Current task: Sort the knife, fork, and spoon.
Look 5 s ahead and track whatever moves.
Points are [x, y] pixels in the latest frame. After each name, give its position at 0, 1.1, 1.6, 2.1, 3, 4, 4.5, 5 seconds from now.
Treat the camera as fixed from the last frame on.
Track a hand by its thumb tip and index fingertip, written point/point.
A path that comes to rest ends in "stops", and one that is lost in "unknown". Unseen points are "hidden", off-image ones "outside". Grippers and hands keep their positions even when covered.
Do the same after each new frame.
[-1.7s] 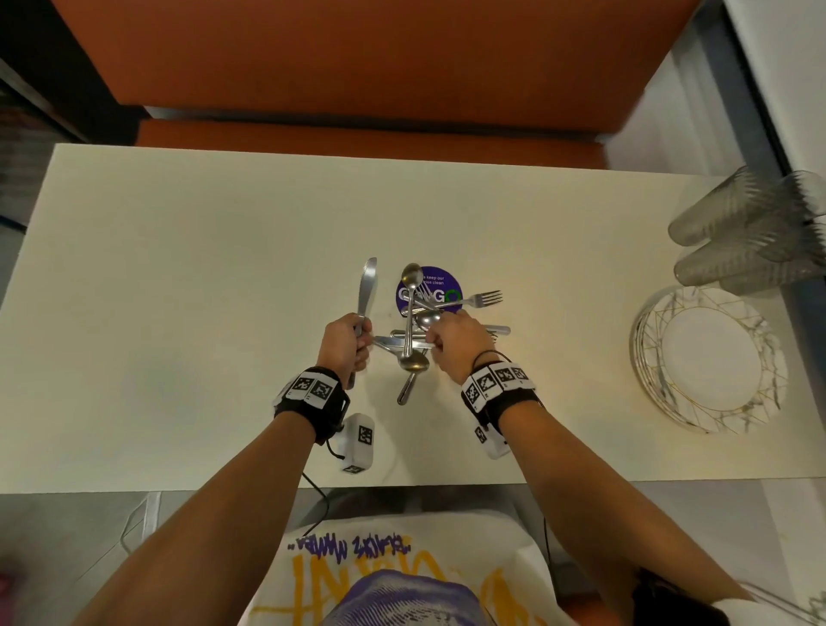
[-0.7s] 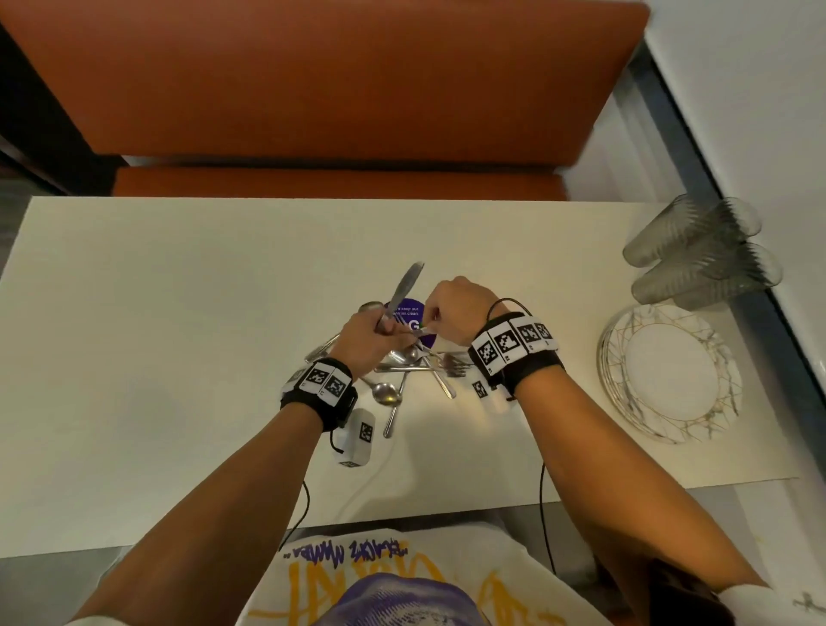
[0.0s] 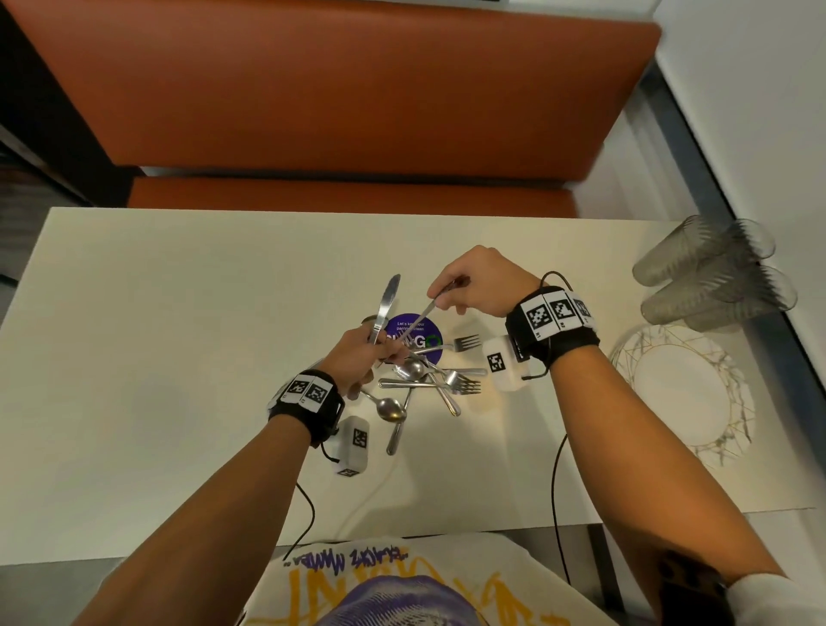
silver table knife: [379, 323] [401, 331] [404, 330] [401, 328] [426, 276] [416, 313] [416, 315] [406, 313]
silver table knife: [427, 311] [403, 331] [405, 330] [403, 328] [426, 276] [416, 313] [416, 315] [406, 313]
left hand: [395, 338]/[394, 348] [401, 330]/[413, 343] [399, 336]/[404, 347] [396, 332]/[396, 349] [391, 290]/[400, 283] [379, 320]/[383, 311] [380, 318]/[380, 314] [357, 320]/[354, 306]
right hand: [438, 298]/[433, 294] [405, 282]/[429, 302] [411, 286]/[418, 289] [429, 284]/[412, 287] [484, 279]/[471, 270] [457, 323]/[454, 314] [456, 327]/[456, 319] [451, 318]/[442, 314]

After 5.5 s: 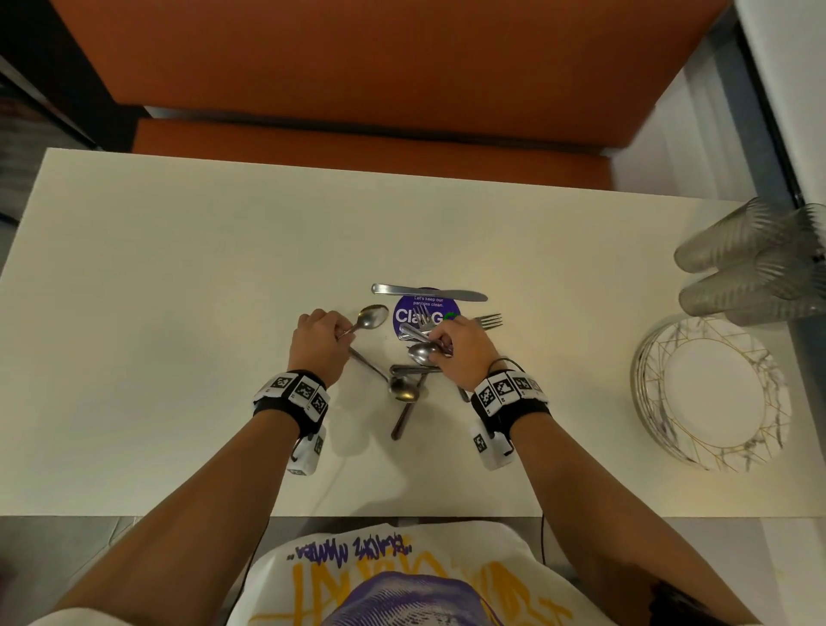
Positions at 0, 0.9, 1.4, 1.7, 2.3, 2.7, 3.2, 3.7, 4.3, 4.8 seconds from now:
silver spoon: [352, 329] [393, 323] [353, 311] [353, 315] [399, 332] [415, 337] [402, 327] [387, 336] [389, 323] [415, 313]
silver spoon: [382, 376] [382, 376] [382, 376] [384, 379] [407, 330] [415, 325] [401, 317] [388, 326] [389, 313] [413, 304]
silver spoon: [445, 355] [445, 355] [445, 355] [445, 355] hidden hidden hidden [452, 364] [438, 340] [430, 309]
left hand: [348, 337]/[345, 333] [398, 323]/[405, 331] [351, 326]/[367, 335] [346, 328]/[364, 335] [385, 331]/[403, 338] [399, 337]/[418, 347] [385, 336]/[401, 347] [371, 349]/[393, 353] [377, 336]/[394, 342] [403, 328]/[420, 336]
right hand: [430, 356]/[431, 341] [419, 283]/[414, 282] [399, 364]/[408, 356] [405, 393]/[414, 378] [430, 299]/[425, 297] [438, 287]/[443, 277] [450, 304]/[443, 300] [439, 380]/[424, 353] [439, 352]/[444, 350] [440, 303]/[442, 304]

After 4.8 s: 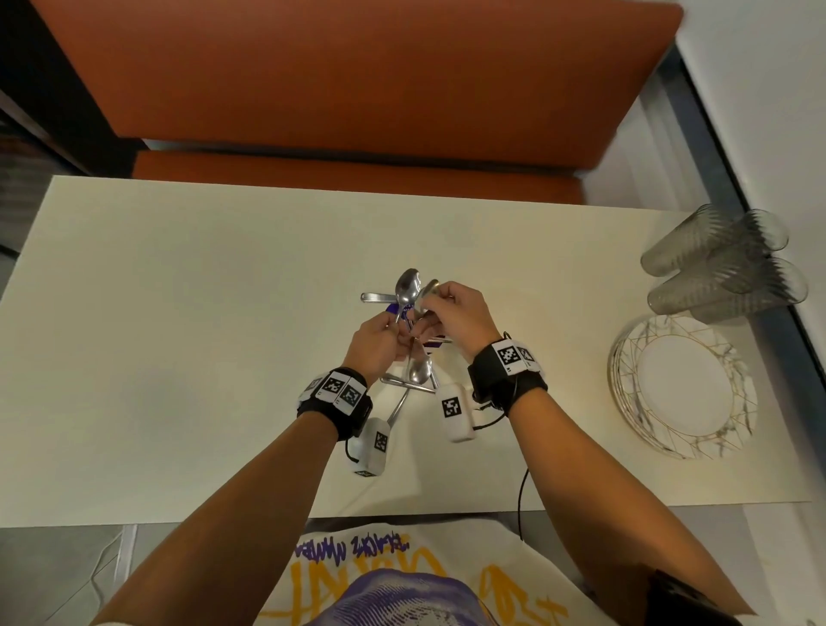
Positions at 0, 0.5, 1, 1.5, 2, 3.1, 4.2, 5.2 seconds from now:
silver spoon: [400, 310] [401, 313] [408, 318] [391, 331] [377, 331] [401, 318] [385, 308] [413, 312]
silver spoon: [400, 310] [401, 313] [408, 319] [391, 331] [377, 331] [401, 318] [386, 308] [413, 312]
silver spoon: [416, 314] [405, 315] [408, 319] [391, 332] [377, 331] [402, 319] [386, 307] [414, 311]
silver spoon: [407, 391] [407, 391] [407, 391] [407, 391] [407, 388] [411, 327] [389, 303] [418, 307]
left hand: [391, 330]/[407, 337] [393, 333]/[407, 338] [394, 333]/[413, 340] [377, 344]/[389, 353] [364, 342]/[379, 355] [390, 327]/[408, 337] [375, 321]/[386, 329] [404, 322]/[413, 334]
right hand: [423, 302]/[425, 304] [429, 293]/[433, 287] [427, 292]/[430, 291] [425, 334]/[428, 331] [430, 344]/[431, 340] [446, 288]/[447, 287] [440, 313]/[434, 306] [451, 302]/[452, 286]

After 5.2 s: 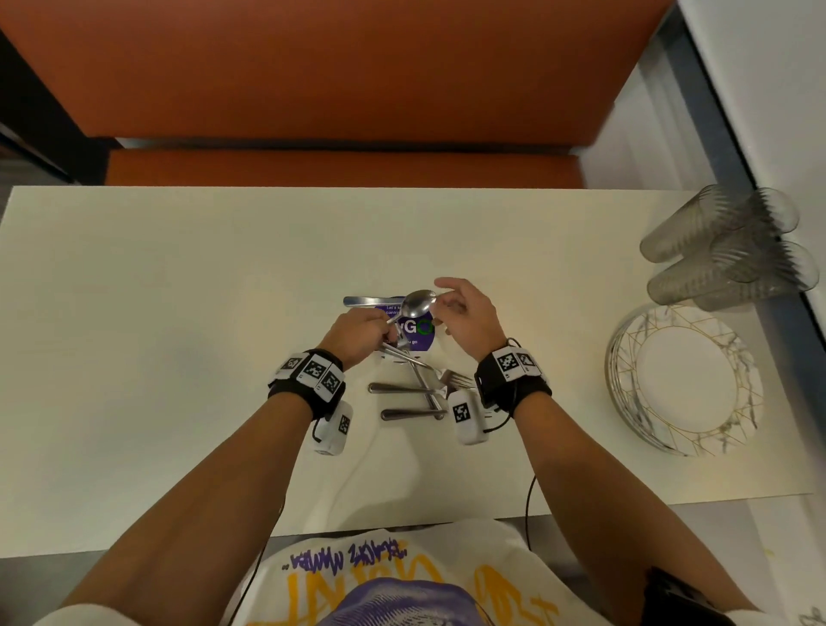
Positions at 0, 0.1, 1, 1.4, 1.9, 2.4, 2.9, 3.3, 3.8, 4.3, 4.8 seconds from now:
silver spoon: [396, 318] [401, 314] [445, 315] [413, 323] stops
silver spoon: [396, 318] [401, 314] [445, 315] [413, 323] stops
silver spoon: [396, 318] [401, 314] [445, 315] [413, 323] stops
silver spoon: [396, 318] [401, 314] [445, 315] [413, 323] stops
silver fork: [426, 365] [426, 365] [426, 365] [426, 365] [426, 365] [426, 365] [426, 365] [426, 365] [426, 365] [395, 376] [371, 358]
left hand: [386, 330]/[395, 343] [390, 325]/[399, 338] [379, 330]/[383, 330] [346, 347]/[343, 350] [376, 333]/[374, 323] [370, 321]/[365, 310] [367, 305]/[367, 297] [359, 304]/[365, 300] [354, 312]/[354, 298] [393, 380]/[388, 375] [385, 343]/[397, 350]
right hand: [435, 306]/[437, 287] [438, 298]/[437, 290] [492, 316]/[490, 311] [459, 321]/[459, 320] [454, 319]/[453, 317] [461, 300]/[465, 293] [449, 306]/[444, 291] [449, 309]/[445, 298] [462, 299]/[453, 293] [438, 356]/[444, 360] [420, 311]/[423, 307]

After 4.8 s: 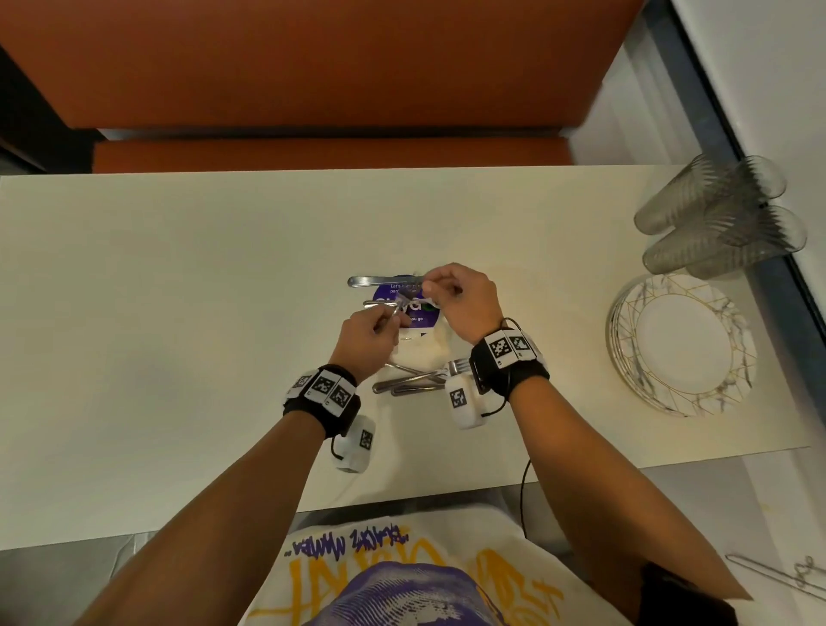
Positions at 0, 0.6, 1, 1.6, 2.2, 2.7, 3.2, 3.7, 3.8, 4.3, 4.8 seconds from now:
silver fork: [394, 316] [377, 309] [405, 299] [446, 308] [449, 295] [436, 319] [451, 318] [474, 294] [474, 285] [471, 269] [468, 275]
silver fork: [436, 387] [436, 387] [436, 387] [436, 387] [436, 387] [443, 387] [446, 389] [458, 298] [457, 290] [456, 275] [454, 279]
silver fork: [425, 377] [426, 377] [418, 342] [436, 314] [443, 295] [430, 314] [441, 313] [458, 294] [458, 287] [456, 275] [454, 279]
left hand: [393, 319]/[405, 325] [375, 319]/[392, 322] [397, 304]/[413, 309] [436, 294]/[456, 308] [433, 301]/[441, 322] [417, 323]/[423, 342] [430, 321]/[440, 335] [447, 298]/[459, 312] [450, 291]/[463, 306] [443, 278]/[462, 296] [439, 281]/[454, 301]
right hand: [427, 285]/[430, 281] [463, 363]/[471, 362] [455, 310]/[458, 306] [471, 260]/[472, 255] [473, 256]/[470, 255] [466, 384]/[483, 370] [488, 388]/[489, 382] [487, 268]/[483, 267] [485, 254]/[482, 252] [484, 240]/[487, 225] [479, 248]/[465, 242]

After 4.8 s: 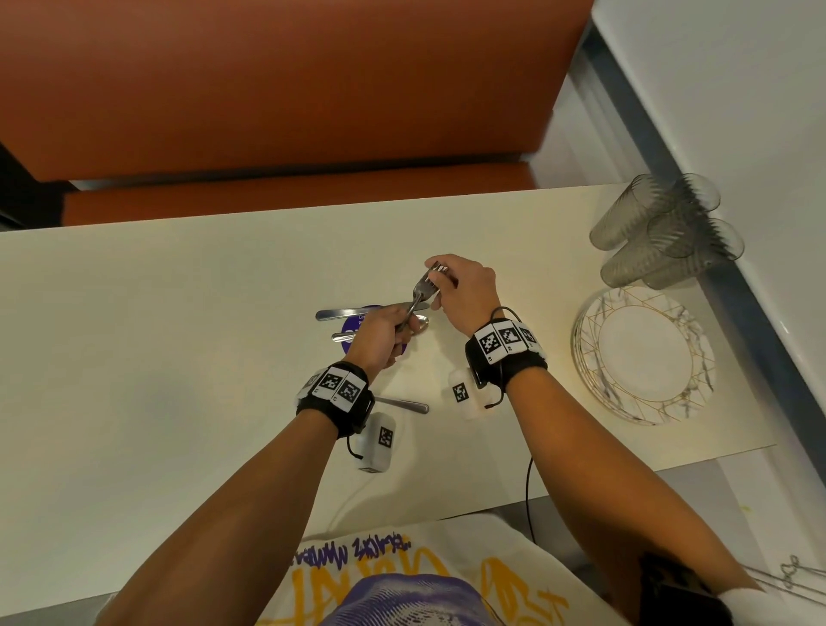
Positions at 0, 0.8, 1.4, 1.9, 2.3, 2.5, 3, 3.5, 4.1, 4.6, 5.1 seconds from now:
silver fork: [414, 307] [349, 321] [309, 333] [364, 317] [368, 320] [378, 327] [380, 331] [380, 339] [386, 332] [389, 352] [391, 351]
silver fork: [414, 307] [348, 321] [306, 335] [361, 319] [365, 320] [374, 328] [376, 331] [377, 338] [383, 330] [387, 350] [390, 349]
silver fork: [414, 307] [349, 321] [309, 333] [364, 317] [368, 320] [378, 327] [380, 331] [380, 339] [386, 332] [389, 352] [391, 351]
silver fork: [383, 400] [383, 400] [383, 389] [377, 327] [377, 329] [376, 328] [378, 331] [378, 338] [385, 331] [388, 351] [390, 350]
left hand: [400, 311]/[414, 329] [341, 341]/[356, 352] [306, 353]/[322, 360] [361, 336]/[373, 346] [362, 335]/[378, 344] [372, 331]/[389, 344] [372, 334]/[388, 346] [372, 343]/[382, 352] [382, 343]/[385, 353] [359, 359]/[364, 352] [359, 359]/[366, 350]
right hand: [436, 276]/[423, 271] [388, 367]/[384, 365] [380, 377]/[375, 376] [371, 324]/[381, 317] [391, 300]/[394, 302] [383, 298]/[398, 293] [384, 302]/[402, 289] [402, 303]/[402, 302] [409, 306]/[412, 309] [416, 347]/[418, 356] [417, 344]/[430, 349]

